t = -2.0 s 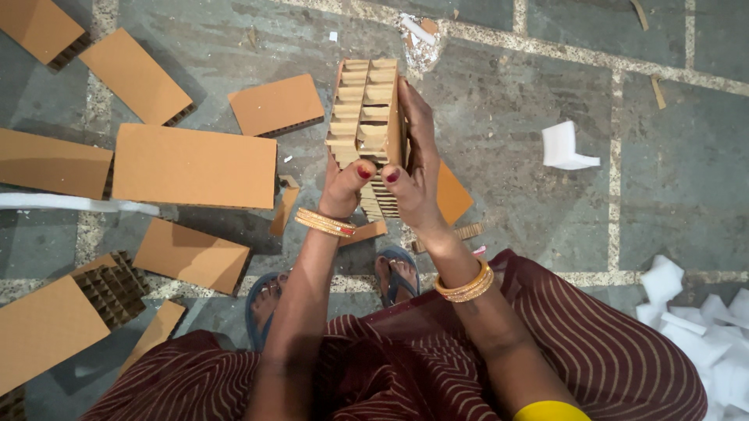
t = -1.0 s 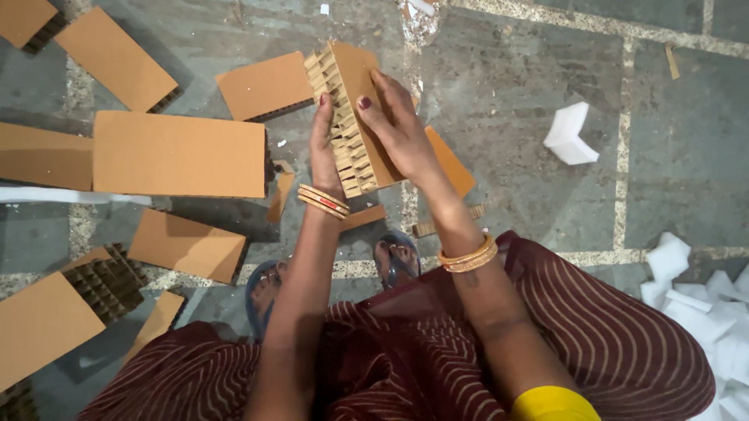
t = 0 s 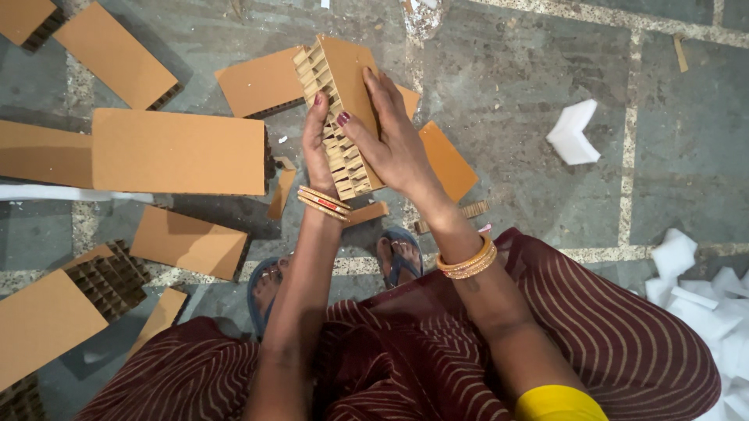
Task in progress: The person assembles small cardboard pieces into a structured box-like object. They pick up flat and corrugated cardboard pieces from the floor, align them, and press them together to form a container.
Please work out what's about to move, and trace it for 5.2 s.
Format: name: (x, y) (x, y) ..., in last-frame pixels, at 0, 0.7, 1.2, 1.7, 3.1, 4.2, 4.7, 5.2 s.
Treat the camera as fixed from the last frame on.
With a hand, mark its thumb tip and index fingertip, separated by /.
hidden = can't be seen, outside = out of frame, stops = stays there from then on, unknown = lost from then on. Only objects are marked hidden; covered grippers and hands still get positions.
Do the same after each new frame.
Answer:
double-layer honeycomb cardboard block: (345, 115) (347, 115) (350, 85) (356, 85) (377, 105) (362, 110) (356, 114) (357, 119)
left hand: (316, 101)/(337, 84) (318, 97)/(335, 83) (341, 100)/(325, 73) (338, 128)/(316, 58) (350, 117)/(332, 59) (334, 109)/(314, 56) (323, 109)/(314, 68) (326, 106)/(316, 72)
right hand: (346, 121)/(370, 71) (347, 122)/(369, 70) (343, 130)/(374, 43) (389, 118)/(404, 43) (416, 111)/(424, 35) (404, 102)/(399, 50) (397, 99)/(389, 53) (392, 96)/(380, 68)

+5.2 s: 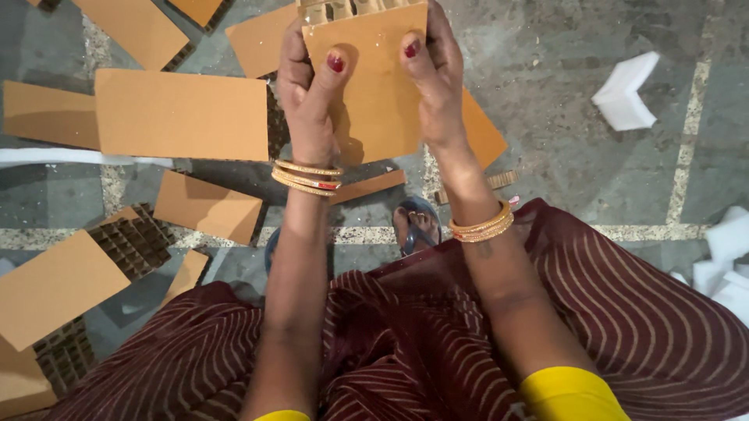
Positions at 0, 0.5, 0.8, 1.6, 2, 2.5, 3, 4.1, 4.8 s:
double-layer honeycomb cardboard block: (370, 76) (369, 73) (373, 74) (392, 78) (399, 75) (391, 70) (343, 63) (166, 94) (166, 94)
left hand: (334, 61)/(325, 21) (339, 71)/(324, 21) (345, 73)/(325, 14) (307, 52)/(334, 7) (337, 43)/(358, 15) (355, 58)/(331, 1) (285, 39)/(317, 21) outside (30, 99)/(16, 10)
right hand: (409, 48)/(397, 15) (409, 58)/(402, 6) (417, 57)/(405, 9) (457, 15)/outside (463, 5)/outside (446, 10)/outside (396, 28)/outside (232, 61)/(213, 30) (340, 24)/outside

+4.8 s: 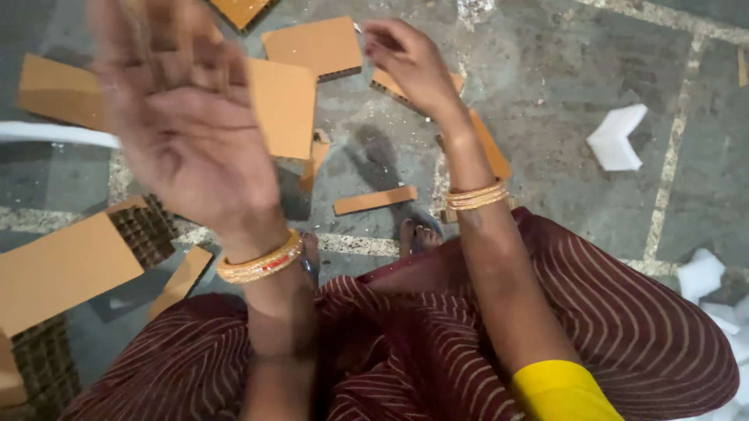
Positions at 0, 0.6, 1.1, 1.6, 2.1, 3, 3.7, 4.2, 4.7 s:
plain honeycomb cardboard piece: (412, 87) (414, 77) (387, 93) (397, 104) (388, 109) (380, 114) (388, 89) (418, 101) (406, 103)
glue-coated orange cardboard piece: (485, 149) (485, 149) (485, 149) (468, 155) (467, 136) (366, 56) (416, 66) (440, 81) (424, 89)
thin white strip: hidden hidden hidden hidden hidden (315, 60) (378, 56) (413, 74) hidden
left hand: (120, 93)/(118, 15) (387, 126)/(398, 118) (370, 115)/(364, 99) (368, 107)/(386, 101) (364, 110)/(379, 107) (344, 78)/(375, 55) (407, 94)/(403, 69) (428, 110)/(407, 64) (416, 110)/(400, 80)
right hand: (368, 53)/(367, 29) (418, 120)/(438, 63) (400, 116)/(405, 82) (438, 131)/(470, 95) (445, 115)/(486, 66) (410, 116)/(438, 63) (449, 83)/(451, 69) (430, 81)/(441, 69) (527, 30)/outside

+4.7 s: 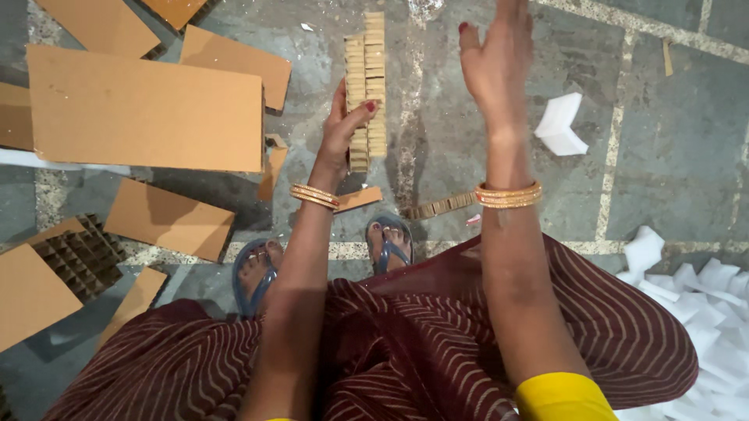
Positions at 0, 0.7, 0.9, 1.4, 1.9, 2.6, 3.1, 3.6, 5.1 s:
plain honeycomb cardboard piece: (357, 101) (361, 96) (362, 95) (361, 91) (362, 92) (359, 87) (347, 94) (388, 89) (372, 81)
glue-coated orange cardboard piece: (376, 85) (383, 80) (384, 82) (382, 83) (383, 85) (382, 80) (376, 86) (353, 79) (347, 82)
left hand: (370, 107)/(353, 77) (360, 84)/(382, 73) (363, 84)/(380, 71) (370, 85)/(369, 67) (371, 85)/(368, 67) (357, 78)/(373, 67) (366, 85)/(351, 73) (317, 80)/(338, 71) (314, 88)/(345, 75)
right hand: (471, 24)/outside (385, 76)/(401, 45) (388, 78)/(397, 51) (390, 80)/(392, 56) (391, 81)/(390, 55) (400, 69)/(388, 53) (393, 78)/(406, 44) (412, 66)/(401, 50) (368, 86)/(376, 39)

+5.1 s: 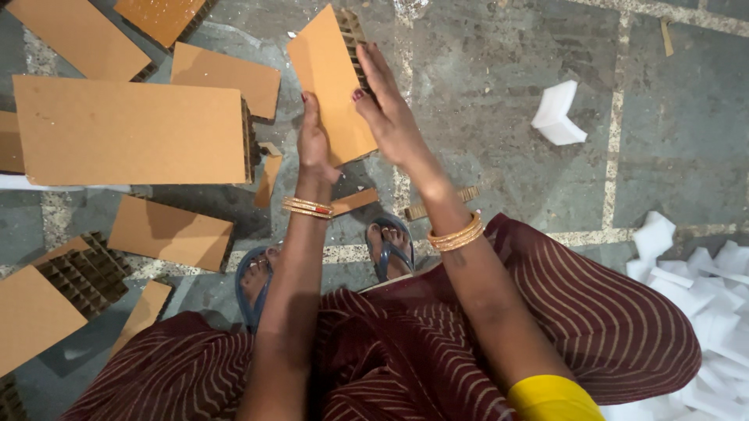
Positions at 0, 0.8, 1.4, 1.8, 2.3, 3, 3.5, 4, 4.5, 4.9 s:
plain honeycomb cardboard piece: (360, 84) (374, 90) (353, 87) (356, 87) (354, 97) (354, 98) (333, 95) (338, 112) (336, 102) (336, 102)
glue-coated orange cardboard piece: (334, 88) (337, 89) (387, 79) (396, 79) (388, 92) (391, 88) (357, 76) (341, 104) (338, 95) (338, 95)
left hand: (304, 96)/(334, 81) (305, 97)/(336, 85) (329, 87)/(327, 57) (343, 84)/(341, 55) (375, 105)/(348, 73) (367, 98)/(348, 75) (350, 98)/(324, 75) (306, 125)/(300, 118) (302, 156)/(298, 152) (308, 167)/(296, 160)
right hand: (354, 90)/(360, 43) (388, 76)/(372, 54) (414, 82)/(400, 72) (423, 80)/(401, 77) (414, 88)/(398, 79) (414, 88)/(390, 89) (397, 102)/(386, 90) (376, 118)/(376, 105) (386, 101)/(402, 86) (342, 100)/(352, 75)

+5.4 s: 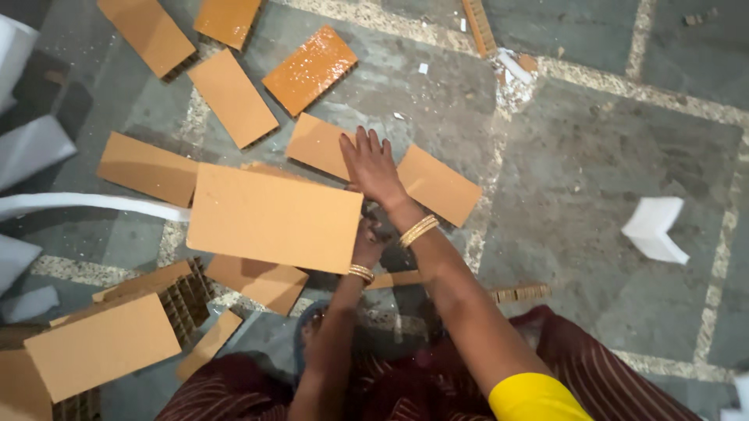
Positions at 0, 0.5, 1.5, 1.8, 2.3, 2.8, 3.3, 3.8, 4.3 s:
plain honeycomb cardboard piece: (331, 149) (325, 66) (380, 105) (274, 83) (230, 90) (370, 132) (432, 151) (400, 197) (409, 230)
plain honeycomb cardboard piece: (233, 97) (233, 97) (233, 97) (233, 97) (233, 97) (352, 168) (374, 161) stops
left hand: (396, 235)/(381, 216) (398, 237)/(377, 221) (396, 230)/(379, 220) (402, 241)/(386, 230) (405, 248)/(389, 236) (398, 230)/(382, 218) (401, 199)/(405, 190) (400, 198)/(398, 183) (400, 230)/(404, 223)
right hand: (349, 187)/(344, 135) (341, 117)/(350, 62) (386, 129)/(397, 97) (294, 127)/(292, 82) (259, 129)/(245, 99) (376, 157)/(376, 131) (459, 174)/(457, 149) (446, 204)/(450, 180) (465, 232)/(492, 184)

